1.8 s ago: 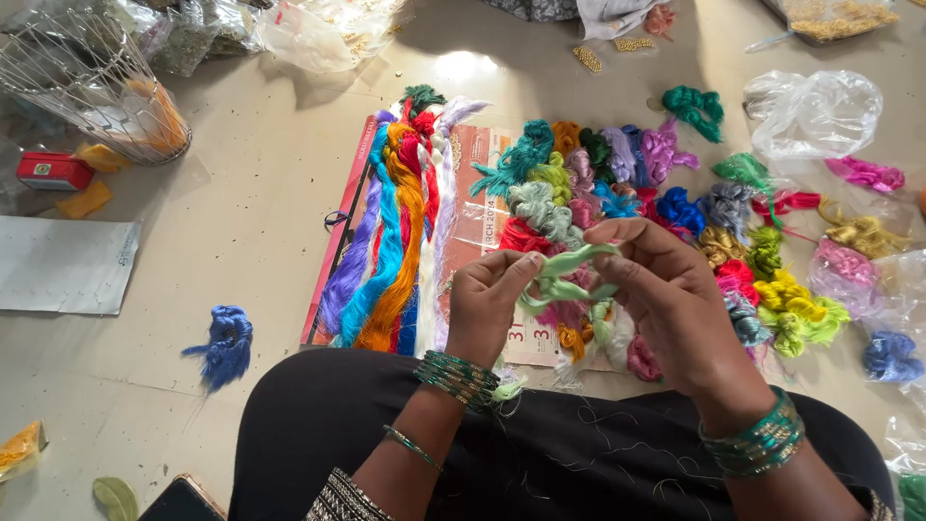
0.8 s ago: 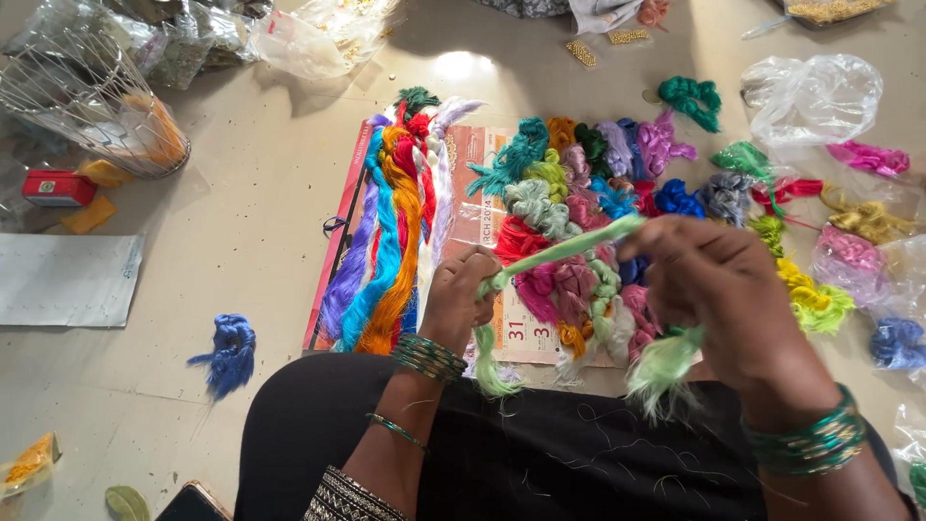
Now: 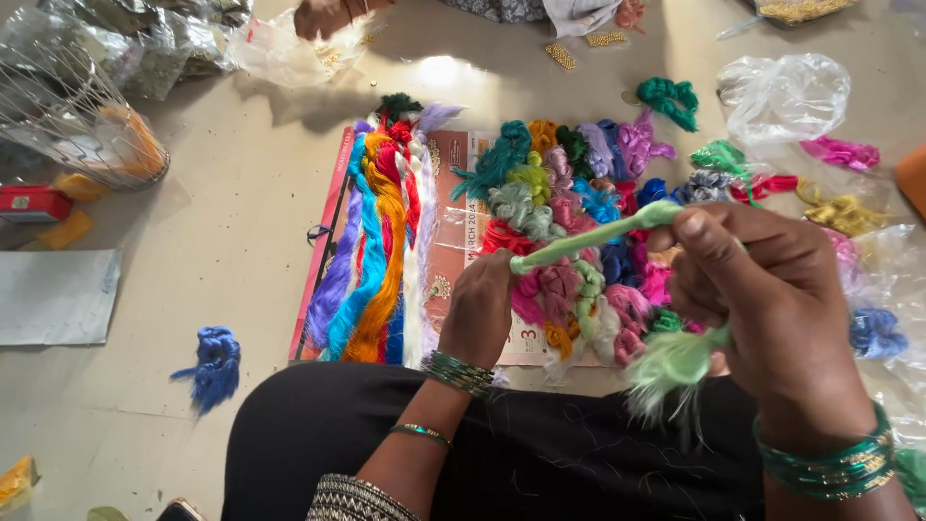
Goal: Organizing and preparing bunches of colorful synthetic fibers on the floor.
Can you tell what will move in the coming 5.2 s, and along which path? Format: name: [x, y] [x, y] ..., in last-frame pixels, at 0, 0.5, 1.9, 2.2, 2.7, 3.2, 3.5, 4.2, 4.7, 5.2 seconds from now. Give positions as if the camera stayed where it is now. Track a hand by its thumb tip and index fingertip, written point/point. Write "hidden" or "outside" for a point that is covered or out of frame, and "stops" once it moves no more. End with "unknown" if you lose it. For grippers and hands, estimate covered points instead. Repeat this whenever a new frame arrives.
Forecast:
light green fiber bunch: [593, 237] [638, 230] [802, 257] [737, 280] [648, 268] [662, 291] [721, 329] [619, 388] [563, 420] [539, 402]
left hand: [510, 274]/[509, 255] [544, 345]/[545, 280] [557, 349]/[542, 337] [548, 326]/[531, 325] [528, 303]/[535, 287] [709, 366]/[711, 179] [690, 325]/[695, 296] [469, 309]/[499, 320] [433, 354]/[461, 359] [400, 361]/[434, 358]
right hand: [699, 217]/[665, 248] [713, 207]/[680, 215] outside [876, 248]/[831, 268] [754, 234]/[731, 235] [699, 302]/[659, 284] [804, 293]/[737, 298] [854, 458]/[821, 433] [918, 406]/outside [704, 422]/[679, 395]

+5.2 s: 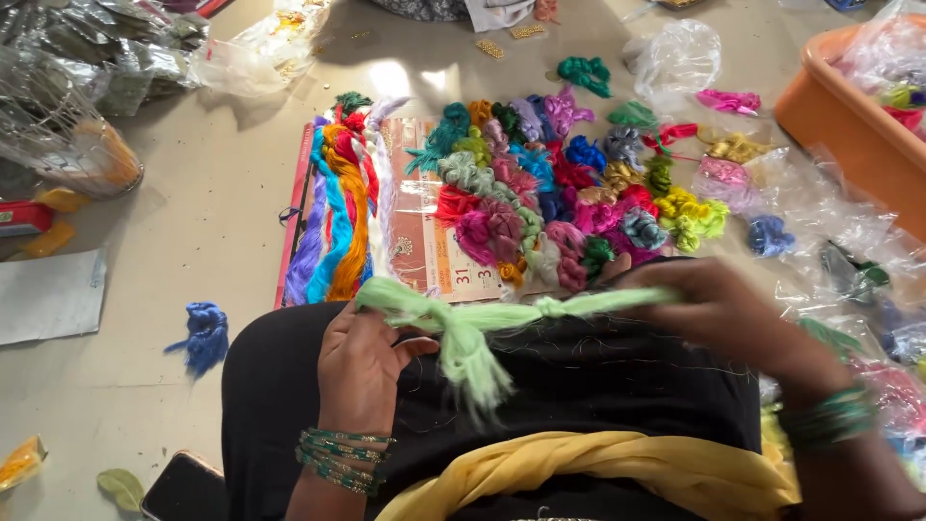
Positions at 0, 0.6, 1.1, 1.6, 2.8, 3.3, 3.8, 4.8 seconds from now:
light green fiber bunch: [499, 314] [516, 324] [519, 319] [518, 317] [498, 318] [490, 317] [496, 306] [490, 312]
left hand: [377, 296]/[405, 291] [390, 306]/[413, 303] [380, 299]/[407, 290] [388, 291]/[410, 288] [383, 287]/[401, 287] [376, 285]/[393, 281] stops
right hand: [631, 306]/[611, 293] [830, 237]/[821, 237] [738, 286]/[731, 284] [661, 374]/[673, 364] [624, 363]/[625, 341] [920, 319]/[898, 305] unknown

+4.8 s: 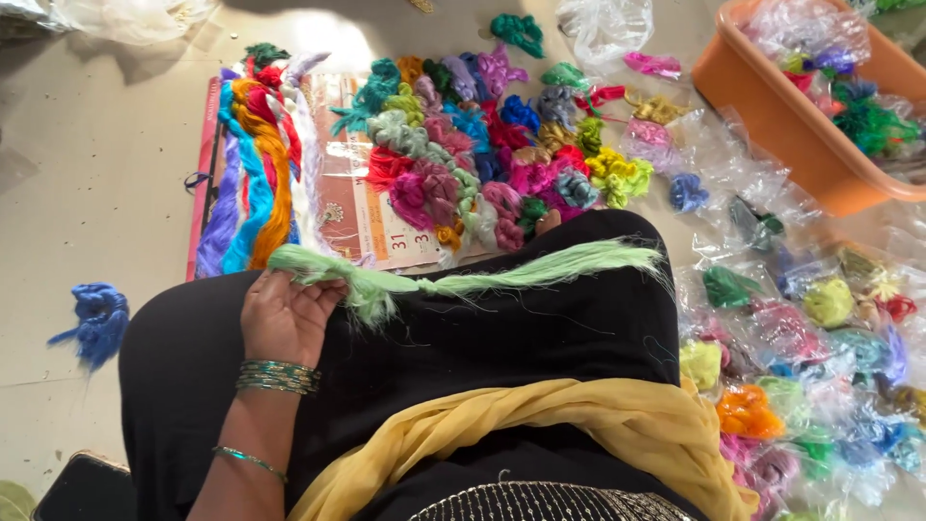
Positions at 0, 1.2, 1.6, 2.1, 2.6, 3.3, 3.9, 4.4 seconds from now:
light green fiber bunch: [422, 285] [430, 278] [416, 283] [427, 283] [460, 300] [428, 302] [411, 351] [442, 353]
left hand: [288, 261]/[309, 257] [290, 255]/[309, 247] [253, 248]/[279, 240] [236, 264]/[272, 264] [326, 266]/[354, 272] [245, 304]/[277, 304] [170, 414]/[192, 420] [399, 354]/[377, 311]
right hand: [659, 318]/[671, 324] [874, 288]/[881, 259] [557, 304]/[540, 229] [661, 279]/[636, 293] [696, 256]/[688, 240] [543, 302]/[522, 298] [519, 334]/[504, 321] [524, 340]/[508, 327]

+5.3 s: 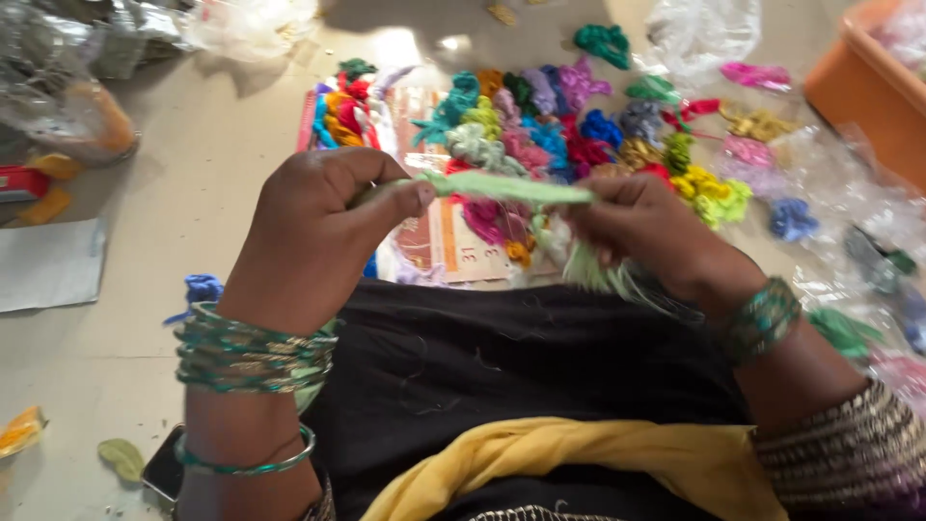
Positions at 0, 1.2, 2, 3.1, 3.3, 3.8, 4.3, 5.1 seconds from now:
light green fiber bunch: [470, 185] [399, 215] [404, 191] [438, 188] [432, 178] [461, 189] [478, 184] [376, 160]
left hand: [428, 194]/[414, 215] [376, 194]/[357, 205] [407, 189]/[376, 186] [431, 189]/[417, 180] [433, 190]/[406, 182] [449, 185]/[425, 183] [445, 173]/[447, 173] [350, 157]/[341, 150]
right hand: [575, 210]/[559, 222] [559, 174]/[546, 177] [547, 185]/[538, 188] [532, 209]/[523, 207] [526, 205]/[519, 208] [508, 189]/[478, 185] [495, 208]/[468, 197] [577, 161]/[581, 159]

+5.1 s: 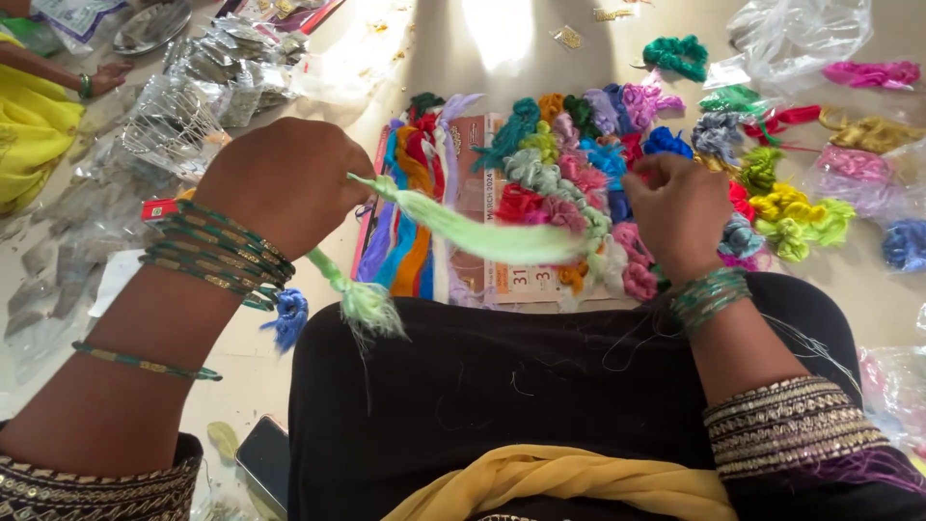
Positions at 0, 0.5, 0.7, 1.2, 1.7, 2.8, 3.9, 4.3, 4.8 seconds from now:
light green fiber bunch: [398, 195] [454, 257] [445, 240] [423, 237] [466, 252] [367, 284] [457, 263] [303, 266] [311, 303]
left hand: [373, 195]/[367, 187] [435, 256]/[417, 248] [420, 246]/[406, 244] [394, 240]/[380, 240] [443, 254]/[435, 245] [319, 272]/[311, 258] [427, 281]/[418, 273] [259, 300]/[256, 296] [294, 315]/[283, 319]
right hand: [614, 183]/[620, 181] [461, 275]/[450, 235] [508, 249]/[485, 231] [675, 153]/[658, 137] [496, 265]/[480, 246] [614, 212]/[614, 211] [511, 267]/[487, 256] [599, 213]/[583, 220] [619, 181]/[599, 178]

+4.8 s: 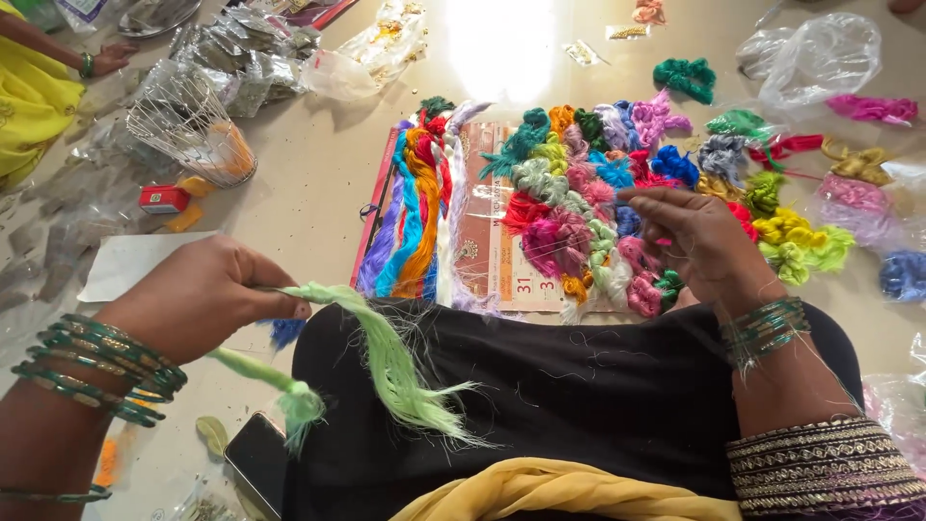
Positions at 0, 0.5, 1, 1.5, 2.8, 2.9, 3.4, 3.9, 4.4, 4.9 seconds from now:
light green fiber bunch: [330, 295] [321, 280] [302, 291] [297, 268] [450, 419] [479, 340] stops
left hand: [312, 307]/[299, 310] [284, 294]/[273, 290] [271, 304]/[257, 300] [270, 277]/[255, 281] [451, 363]/[447, 334] [474, 344]/[477, 309] [664, 329]/[698, 246] [710, 367]/[731, 344] [677, 368]/[710, 340] [626, 302]/[645, 293]
right hand: [641, 196]/[621, 193] [693, 180]/[687, 176] [765, 183]/[758, 171] [808, 184]/[797, 178] [732, 175]/[730, 172] [725, 175]/[722, 172] [696, 177]/[661, 180] [624, 219]/[604, 219] [561, 275]/[544, 276] [558, 274]/[546, 280]

